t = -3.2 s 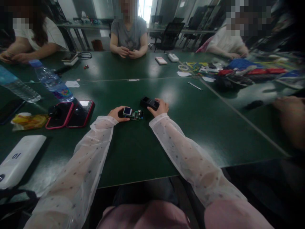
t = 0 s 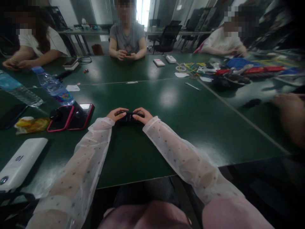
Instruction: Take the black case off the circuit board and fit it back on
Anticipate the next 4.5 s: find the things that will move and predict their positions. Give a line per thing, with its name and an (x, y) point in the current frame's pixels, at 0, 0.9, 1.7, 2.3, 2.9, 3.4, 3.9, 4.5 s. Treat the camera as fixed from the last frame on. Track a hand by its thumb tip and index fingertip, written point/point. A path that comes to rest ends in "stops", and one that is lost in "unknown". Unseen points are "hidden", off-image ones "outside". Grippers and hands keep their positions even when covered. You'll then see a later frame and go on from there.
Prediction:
black plastic case: (130, 117) (129, 115) (133, 109) (146, 106) (145, 106) (144, 102) (133, 111) (131, 114)
left hand: (126, 113)/(128, 111) (125, 111)/(127, 111) (127, 121)/(126, 110) (127, 122)/(126, 112) (127, 122)/(126, 113) (127, 122)/(126, 113) (127, 122)/(126, 110) (126, 113)/(127, 109)
right hand: (133, 116)/(134, 113) (133, 114)/(134, 112) (135, 114)/(138, 106) (145, 111)/(150, 102) (146, 111)/(149, 102) (144, 109)/(149, 100) (134, 118)/(135, 107) (134, 121)/(133, 110)

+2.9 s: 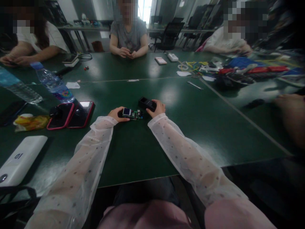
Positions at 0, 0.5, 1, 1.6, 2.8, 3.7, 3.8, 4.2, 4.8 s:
black plastic case: (147, 104) (146, 101) (135, 109) (132, 113) stops
smartphone with dark red edge: (81, 114) (81, 114) (81, 114) (81, 114) hidden (78, 103) (78, 101) (77, 98) (80, 104)
left hand: (129, 120)/(127, 112) (128, 120)/(127, 111) (129, 120)/(127, 108) (127, 111)/(128, 108) unknown
right hand: (147, 110)/(151, 101) (146, 107)/(151, 99) (136, 116)/(138, 105) (135, 119)/(135, 109) stops

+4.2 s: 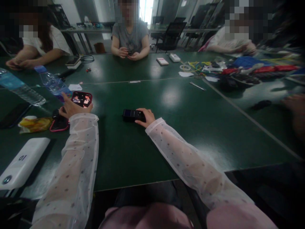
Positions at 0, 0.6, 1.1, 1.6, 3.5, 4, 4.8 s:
smartphone with dark red edge: (79, 101) (81, 107) (82, 117) stops
left hand: (93, 105)/(62, 94) (96, 110)/(69, 99) (116, 104)/(116, 102) (125, 110)/(128, 111) unknown
right hand: (136, 122)/(136, 111) (137, 122)/(137, 111) (137, 122)/(136, 112) (137, 123)/(136, 113) (137, 118)/(139, 114) (136, 117)/(139, 114) (140, 112)/(139, 111)

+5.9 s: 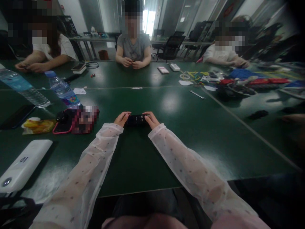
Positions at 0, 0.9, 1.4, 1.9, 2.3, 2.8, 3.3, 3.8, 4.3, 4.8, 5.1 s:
black plastic case: (136, 120) (136, 118) (137, 117) (142, 111) (159, 105) (154, 109) (153, 110) (152, 111) (152, 108) (149, 111) (147, 111)
left hand: (128, 113)/(131, 113) (134, 125)/(131, 114) (133, 125)/(130, 114) (133, 126)/(131, 115) (132, 126)/(130, 116) (132, 126)/(130, 116) (132, 125)/(129, 116) (132, 126)/(130, 116) (133, 125)/(129, 117) stops
right hand: (145, 116)/(143, 114) (144, 116)/(143, 116) (142, 119)/(143, 113) (144, 118)/(149, 108) (157, 111)/(165, 106) (153, 115)/(160, 109) (152, 116)/(158, 110) (153, 116)/(157, 108) (153, 114)/(157, 106) (148, 115)/(153, 109) (147, 116)/(151, 109)

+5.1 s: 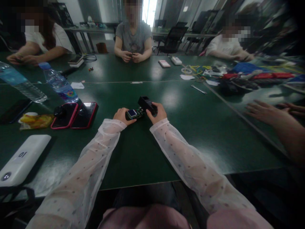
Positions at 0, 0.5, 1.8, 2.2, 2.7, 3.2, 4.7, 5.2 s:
black plastic case: (148, 106) (145, 105) (138, 111) (138, 112) (138, 115) (137, 118) stops
right hand: (148, 111)/(152, 104) (146, 112)/(148, 104) (143, 116)/(142, 106) (142, 119)/(141, 107) (143, 122)/(141, 111) (141, 117)/(141, 112) (141, 119)/(143, 114) (140, 119)/(143, 114)

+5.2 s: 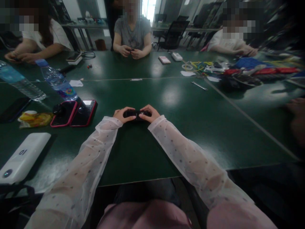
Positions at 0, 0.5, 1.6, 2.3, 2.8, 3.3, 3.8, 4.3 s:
black plastic case: (137, 115) (137, 115) (137, 112) (159, 98) (157, 101) (157, 103) (155, 102) (144, 104)
left hand: (135, 117)/(134, 110) (135, 118)/(134, 111) (134, 121)/(130, 103) (132, 119)/(130, 103) (132, 119)/(131, 106) (132, 120)/(130, 107) stops
right hand: (139, 116)/(142, 111) (139, 116)/(142, 111) (141, 110)/(142, 109) (158, 102)/(165, 97) (155, 106)/(162, 99) (157, 104)/(162, 99) (155, 108)/(161, 100) (145, 112)/(150, 100)

